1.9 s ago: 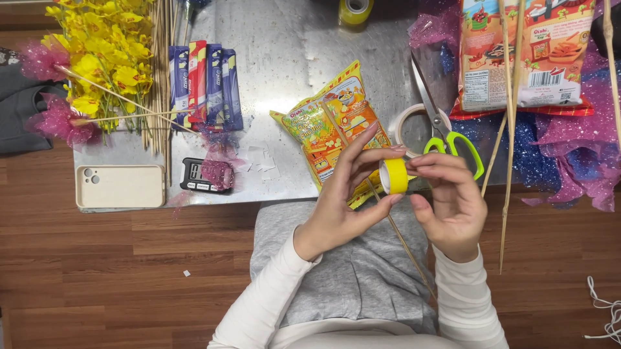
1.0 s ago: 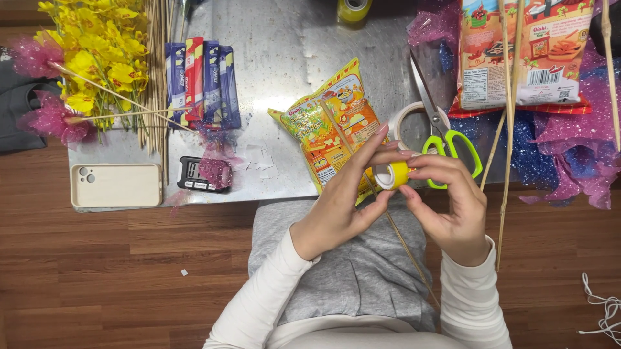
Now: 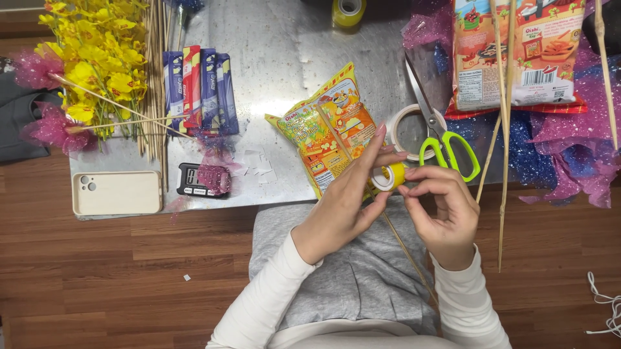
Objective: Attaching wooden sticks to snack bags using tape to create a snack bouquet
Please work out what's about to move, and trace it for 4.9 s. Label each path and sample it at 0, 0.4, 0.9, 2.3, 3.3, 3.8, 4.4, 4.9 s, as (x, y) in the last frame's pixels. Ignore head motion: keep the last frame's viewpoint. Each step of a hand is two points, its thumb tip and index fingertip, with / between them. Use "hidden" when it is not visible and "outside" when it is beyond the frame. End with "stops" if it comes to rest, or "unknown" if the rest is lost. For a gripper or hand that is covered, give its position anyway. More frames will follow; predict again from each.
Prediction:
small yellow tape roll: (388, 176) (390, 182) (393, 181) (394, 179) (388, 197) (405, 209) (429, 212) (401, 199)
green-handled scissors: (435, 128) (435, 128) (435, 128) (435, 128) (435, 128) (435, 128) (439, 121) (431, 149)
left hand: (388, 197)/(382, 130) (389, 202)/(390, 138) (392, 202)/(388, 135) (393, 199)/(381, 122) (388, 196)/(389, 182) (411, 202)/(416, 174) (439, 201)/(445, 179) (413, 194)/(419, 164)
right hand: (403, 196)/(414, 191) (410, 196)/(430, 180) (413, 189)/(418, 174) (413, 187)/(422, 166) (405, 158)/(423, 169) (420, 162)/(435, 163) (443, 159)/(466, 141) (417, 171)/(451, 147)

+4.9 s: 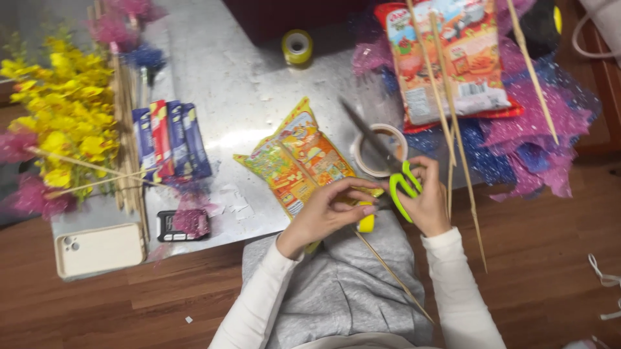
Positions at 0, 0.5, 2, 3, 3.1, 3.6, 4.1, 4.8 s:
small yellow tape roll: (366, 217) (318, 219) (320, 235) (383, 168) (381, 165) (362, 172) stops
green-handled scissors: (394, 165) (406, 191) (411, 211) (391, 158) (389, 157) (379, 139) stops
strip of clear tape: hidden hidden hidden (387, 107) (385, 110) (350, 168) (311, 187) (283, 148)
left hand: (374, 211)/(377, 181) (311, 217)/(315, 188) (317, 230)/(323, 197) (385, 177)/(388, 112) (392, 178)/(385, 115) (342, 207)/(341, 171) (307, 218)/(310, 191) (311, 193)/(283, 162)
right hand: (385, 187)/(412, 161) (417, 211)/(402, 182) (428, 228)/(405, 207) (394, 186)/(408, 162) (397, 188)/(409, 162) (357, 173)/(353, 163) (312, 185)/(308, 179) (299, 144)/(295, 139)

